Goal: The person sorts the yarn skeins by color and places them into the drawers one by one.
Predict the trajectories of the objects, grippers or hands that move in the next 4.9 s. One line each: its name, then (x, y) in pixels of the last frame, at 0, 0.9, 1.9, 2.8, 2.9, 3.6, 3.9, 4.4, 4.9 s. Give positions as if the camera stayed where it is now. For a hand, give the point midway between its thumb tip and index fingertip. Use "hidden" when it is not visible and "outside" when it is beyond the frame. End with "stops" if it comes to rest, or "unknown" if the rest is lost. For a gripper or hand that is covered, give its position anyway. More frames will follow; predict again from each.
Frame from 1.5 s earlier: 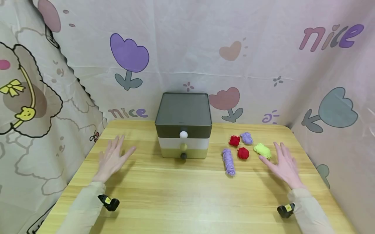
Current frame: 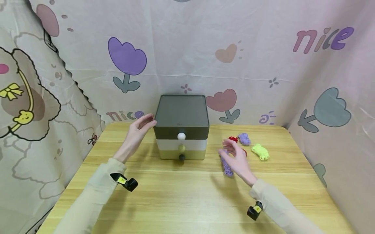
dark gray drawer with white knob: (182, 133) (182, 133) (182, 132) (181, 134) (181, 136) (180, 145) (180, 148) (180, 152) (181, 152)
right hand: (218, 146) (182, 142) (176, 139) (175, 143) (175, 144) (175, 157) (175, 164) (176, 169) (177, 169)

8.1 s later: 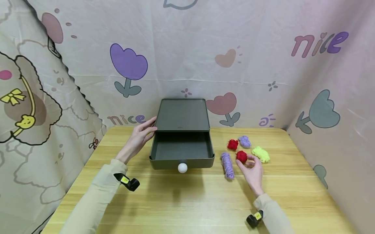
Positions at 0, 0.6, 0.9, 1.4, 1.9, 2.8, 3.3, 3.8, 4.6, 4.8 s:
red yarn ball: (241, 157) (242, 158) (242, 158) (242, 157) (241, 151) (223, 125) (195, 128) (182, 132) (167, 155) (167, 155)
right hand: (240, 160) (239, 157) (239, 158) (239, 158) (237, 152) (219, 125) (190, 128) (176, 134) (180, 131) (184, 131)

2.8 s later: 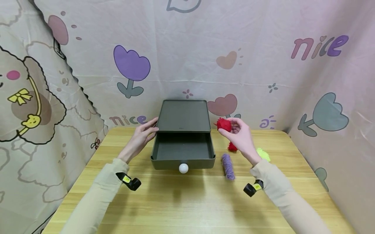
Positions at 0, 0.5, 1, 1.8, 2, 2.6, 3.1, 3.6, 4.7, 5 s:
red yarn ball: (224, 125) (196, 128) (183, 132) (168, 155) stops
right hand: (220, 126) (191, 128) (178, 134) (181, 131) (185, 131) (209, 125) (226, 134) (233, 142) (231, 146) (231, 146)

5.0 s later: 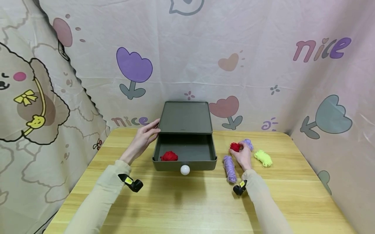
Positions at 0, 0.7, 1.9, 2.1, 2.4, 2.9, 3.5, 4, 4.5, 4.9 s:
red yarn ball: (235, 148) (236, 147) (236, 146) (236, 145) (236, 143) (233, 139) (216, 137) (205, 140) (202, 154) (202, 154)
right hand: (232, 148) (233, 147) (234, 147) (233, 146) (233, 143) (229, 140) (213, 138) (203, 138) (206, 138) (210, 141)

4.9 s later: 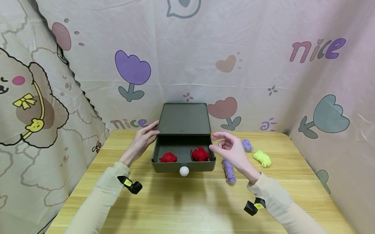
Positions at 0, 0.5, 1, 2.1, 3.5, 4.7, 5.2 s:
dark gray drawer with white knob: (184, 158) (184, 158) (184, 158) (184, 158) (184, 158) (183, 150) (183, 146)
right hand: (209, 142) (219, 150) (213, 167) (186, 178) (180, 176) (178, 163) (179, 156)

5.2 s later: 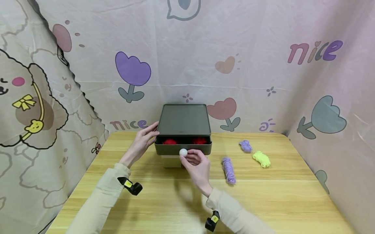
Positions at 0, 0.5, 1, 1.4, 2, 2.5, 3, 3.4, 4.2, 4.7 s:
right hand: (179, 157) (179, 152) (180, 149) (180, 147) (180, 147) (180, 152) (181, 159) stops

